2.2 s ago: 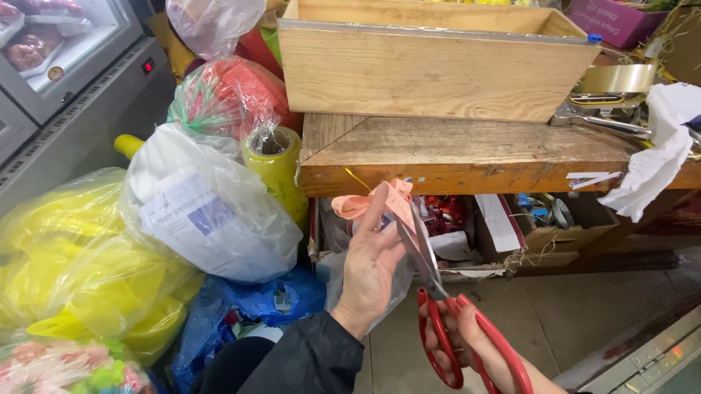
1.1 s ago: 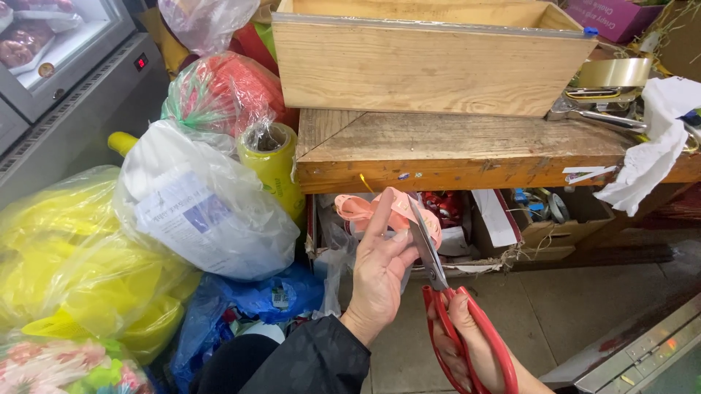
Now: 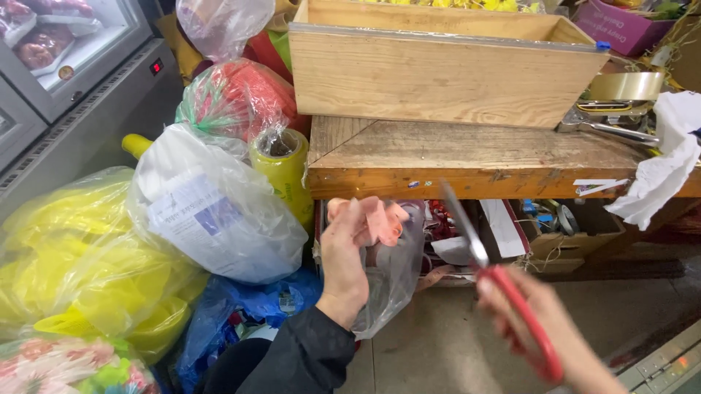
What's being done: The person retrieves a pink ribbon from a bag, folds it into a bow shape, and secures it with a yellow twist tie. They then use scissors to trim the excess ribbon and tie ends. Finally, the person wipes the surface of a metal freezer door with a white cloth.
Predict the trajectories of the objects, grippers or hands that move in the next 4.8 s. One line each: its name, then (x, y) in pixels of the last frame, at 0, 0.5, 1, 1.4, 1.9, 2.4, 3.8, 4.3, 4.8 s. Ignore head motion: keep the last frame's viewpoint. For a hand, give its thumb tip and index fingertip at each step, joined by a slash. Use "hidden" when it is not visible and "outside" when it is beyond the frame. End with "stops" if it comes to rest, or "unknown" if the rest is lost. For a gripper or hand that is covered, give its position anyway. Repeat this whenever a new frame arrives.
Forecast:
red-handled scissors: (490, 274) (432, 134) (444, 134) stops
pink ribbon bow: (373, 219) (399, 225) (415, 225) (454, 255) (445, 277) (480, 279) hidden hidden outside
left hand: (355, 202)/(374, 199) (323, 187)/(343, 198) (344, 192)/(355, 205) (382, 203)/(417, 237) (437, 279)/(435, 261) (433, 285)/(435, 263) (443, 282)/(439, 270) (438, 289)/(441, 276) (434, 290)/(435, 276)
right hand: (480, 278)/(467, 283) (441, 156)/(453, 126) (448, 216)/(439, 190) (481, 254)/(484, 252) (487, 283)/(485, 249) (526, 301)/(521, 285) unknown

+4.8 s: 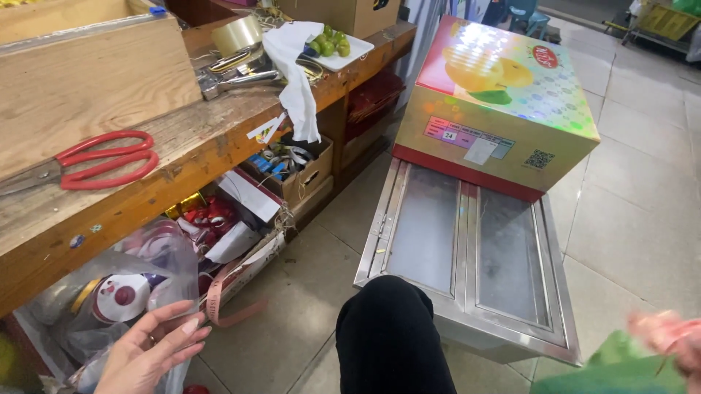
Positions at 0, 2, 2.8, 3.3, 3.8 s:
pink ribbon bow: (664, 332) (427, 240) stops
white cloth: (296, 79) (296, 79) (296, 79) (348, 54) (578, 231)
left hand: (193, 322)/(194, 305) (191, 344)/(192, 328) (51, 353)/(61, 337) (107, 324)/(116, 317) (311, 273)/(312, 260)
right hand: (668, 338)/(660, 332) (551, 292)/(550, 276) (264, 123)/(272, 118) (382, 64)/(387, 66) (609, 185)/(601, 188)

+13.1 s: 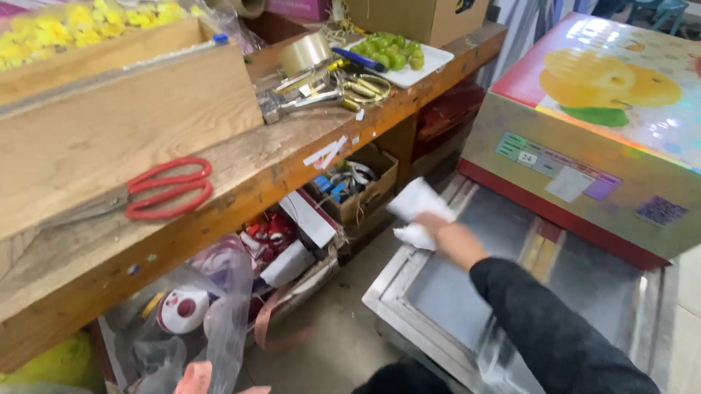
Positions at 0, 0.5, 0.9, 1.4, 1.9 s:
pink ribbon bow: hidden hidden hidden (222, 367) (492, 267)
white cloth: (419, 212) (385, 258) (503, 214) (445, 258) (563, 363)
right hand: (435, 242)/(415, 227) (414, 270)/(401, 250) (551, 226)/(540, 206) (439, 298)/(434, 285) outside/(564, 378)

